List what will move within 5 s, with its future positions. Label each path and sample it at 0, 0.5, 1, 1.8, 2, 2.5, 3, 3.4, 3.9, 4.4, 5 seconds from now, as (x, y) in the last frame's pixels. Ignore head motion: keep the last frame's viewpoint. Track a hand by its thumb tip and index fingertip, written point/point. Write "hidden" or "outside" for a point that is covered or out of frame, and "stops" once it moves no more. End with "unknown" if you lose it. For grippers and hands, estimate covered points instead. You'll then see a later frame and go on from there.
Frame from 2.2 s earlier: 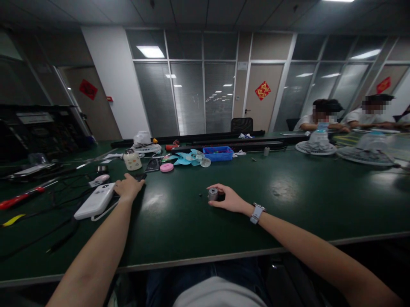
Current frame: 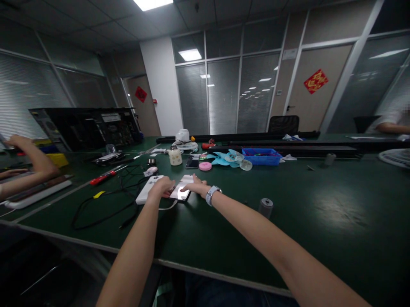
left hand: (175, 182)/(176, 188) (174, 187)/(175, 188) (174, 188)/(174, 189) (174, 188)/(174, 188) (175, 189)/(175, 189) (174, 189)/(175, 189) (174, 189)/(174, 189) (175, 189)/(175, 188) (176, 188)/(175, 189) (179, 183)/(176, 187) (184, 187)/(178, 186)
right hand: (180, 191)/(194, 174) (176, 197)/(191, 175) (175, 198)/(190, 174) (175, 194)/(191, 174) (175, 197)/(191, 174) (174, 197)/(191, 174) (181, 187)/(192, 174) (183, 184)/(192, 173) (175, 192)/(192, 174) (200, 150)/(202, 143) (268, 185)/(257, 184)

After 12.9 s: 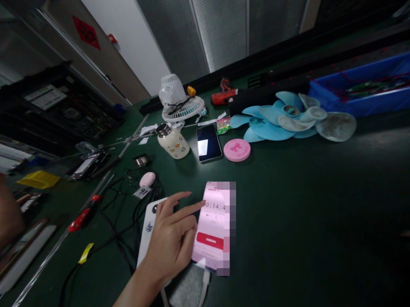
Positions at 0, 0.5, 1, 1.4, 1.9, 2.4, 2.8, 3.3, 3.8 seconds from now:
left hand: (192, 225)/(195, 239) (192, 223)/(194, 238) (180, 220)/(187, 230) outside outside unknown

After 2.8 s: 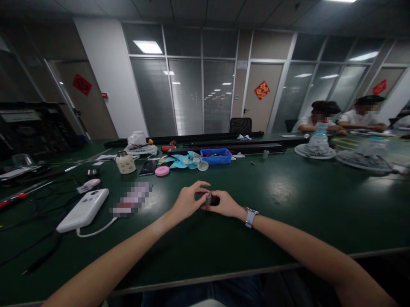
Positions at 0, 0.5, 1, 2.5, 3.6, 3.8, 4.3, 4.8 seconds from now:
tiny black motor part: (209, 193) (208, 194) hidden (205, 195) hidden hidden (200, 195) (202, 196)
left hand: (207, 195)/(211, 186) (208, 197)/(208, 184) (210, 198)/(199, 191) (205, 196)/(199, 188) (208, 202)/(206, 191) (209, 202)/(201, 192) (200, 196)/(192, 190) (192, 210)/(193, 196)
right hand: (203, 209)/(205, 203) (203, 210)/(205, 204) (200, 214)/(207, 206) (204, 215)/(203, 204) (202, 216)/(200, 205) (201, 220)/(200, 208) (202, 217)/(202, 208) (207, 210)/(207, 202)

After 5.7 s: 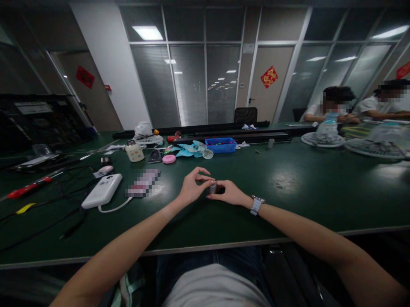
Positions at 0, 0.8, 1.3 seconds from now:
left hand: (214, 181)/(208, 174) (214, 183)/(216, 178) (212, 183)/(216, 180)

